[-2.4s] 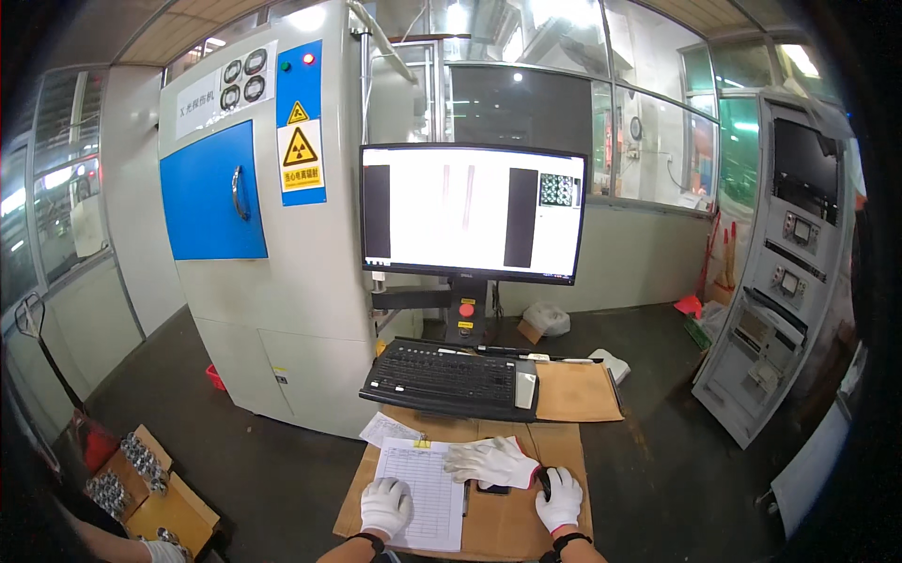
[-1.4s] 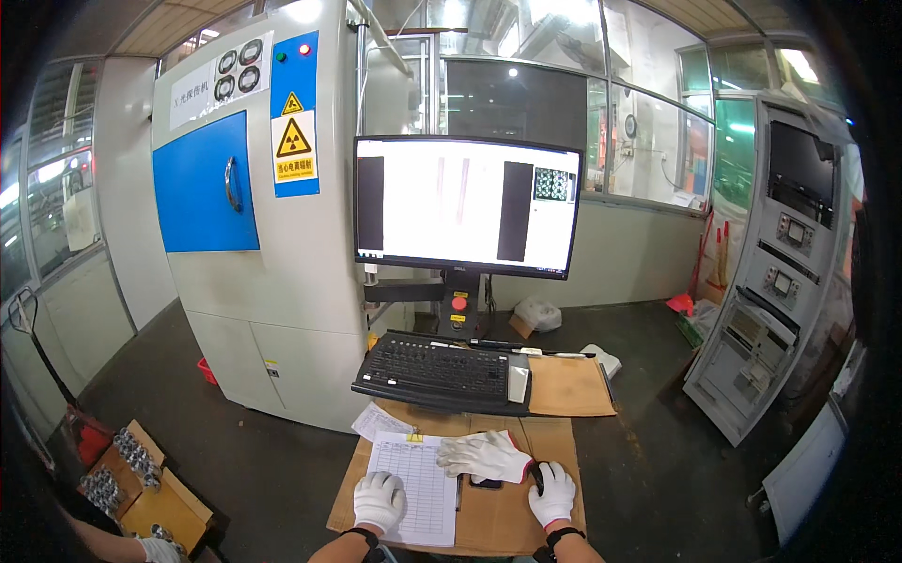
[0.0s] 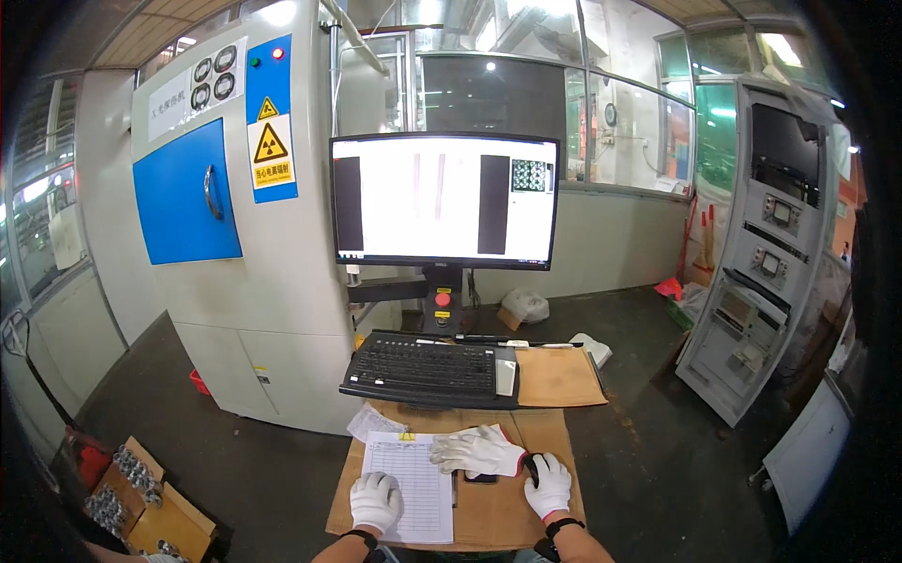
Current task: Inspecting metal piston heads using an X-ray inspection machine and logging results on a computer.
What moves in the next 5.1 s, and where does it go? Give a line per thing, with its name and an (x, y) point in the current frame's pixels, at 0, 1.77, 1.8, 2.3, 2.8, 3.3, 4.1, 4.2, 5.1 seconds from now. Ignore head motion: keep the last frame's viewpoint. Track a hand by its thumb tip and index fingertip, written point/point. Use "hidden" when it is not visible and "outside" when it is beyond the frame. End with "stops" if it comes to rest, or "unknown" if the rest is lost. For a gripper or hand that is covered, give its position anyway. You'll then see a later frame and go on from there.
left hand: (396, 492)/(393, 486) (395, 492)/(392, 485) (395, 492)/(392, 484) (395, 493)/(392, 486) (394, 492)/(390, 486) (394, 492)/(391, 487) (389, 475)/(388, 475) (391, 461)/(392, 456) (381, 392)/(376, 378)

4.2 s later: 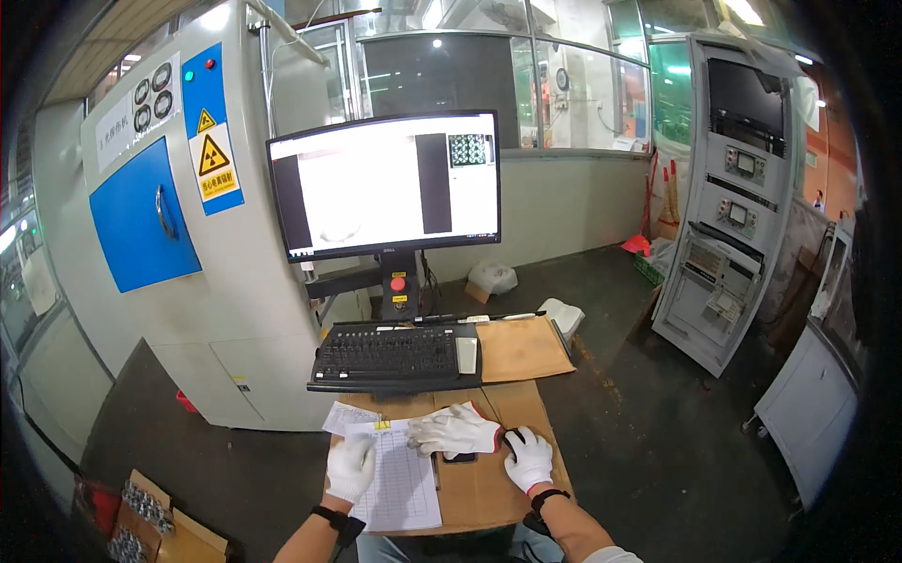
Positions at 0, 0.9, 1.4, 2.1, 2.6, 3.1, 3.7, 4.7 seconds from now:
left hand: (371, 451)/(372, 446) (350, 384)/(343, 371) (369, 363)/(361, 350) (353, 352)/(344, 343) (354, 351)/(344, 343) (357, 352)/(347, 343) (338, 359)/(329, 348) (443, 352)/(434, 343)

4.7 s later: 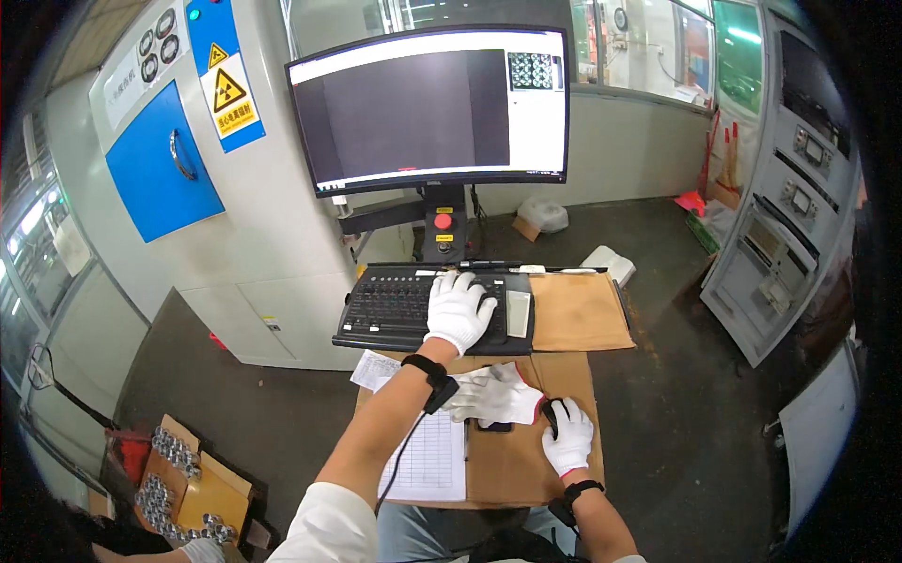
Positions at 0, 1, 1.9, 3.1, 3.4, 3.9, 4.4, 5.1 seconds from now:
left hand: (492, 306)/(482, 294) (447, 301)/(439, 289) (420, 307)/(411, 293) (491, 325)/(489, 307) (491, 324)/(489, 307) (483, 318)/(479, 301) (490, 307)/(483, 293) (488, 320)/(488, 305)

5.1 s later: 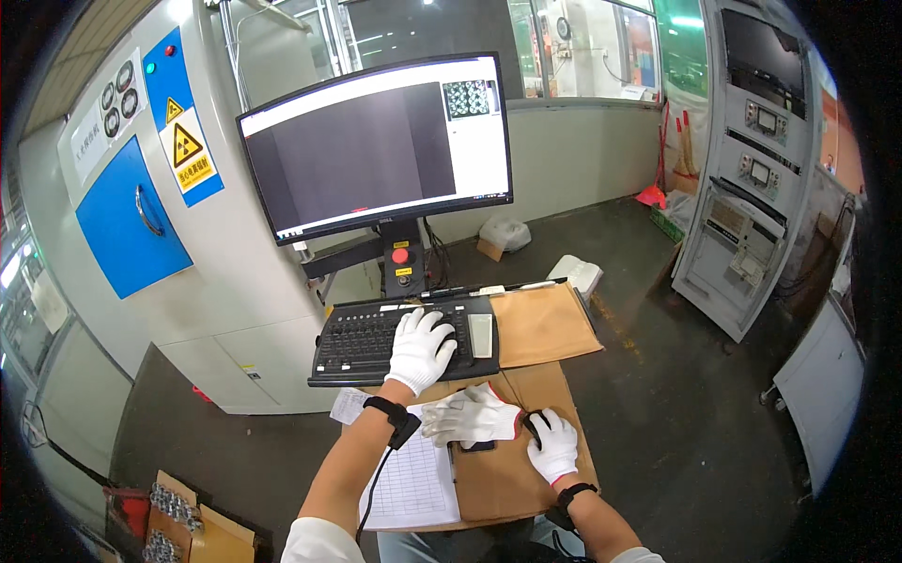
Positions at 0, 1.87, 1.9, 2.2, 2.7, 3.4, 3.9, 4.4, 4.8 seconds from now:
left hand: (452, 344)/(450, 330) (382, 341)/(374, 325) (382, 341)/(374, 325) unknown

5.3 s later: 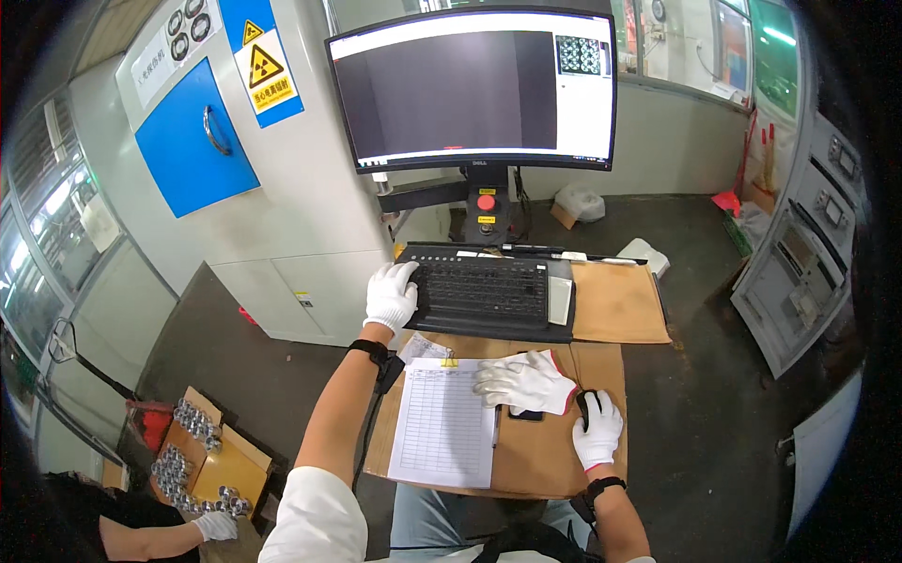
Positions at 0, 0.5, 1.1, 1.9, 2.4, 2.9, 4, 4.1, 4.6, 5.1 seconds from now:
left hand: (412, 284)/(412, 267) (465, 287)/(465, 271) (433, 278)/(439, 261) (511, 298)/(513, 283) (523, 305)/(525, 289) (523, 304)/(526, 287) (451, 287)/(450, 271) (454, 289)/(454, 274) (466, 281)/(467, 265) (448, 284)/(459, 262)

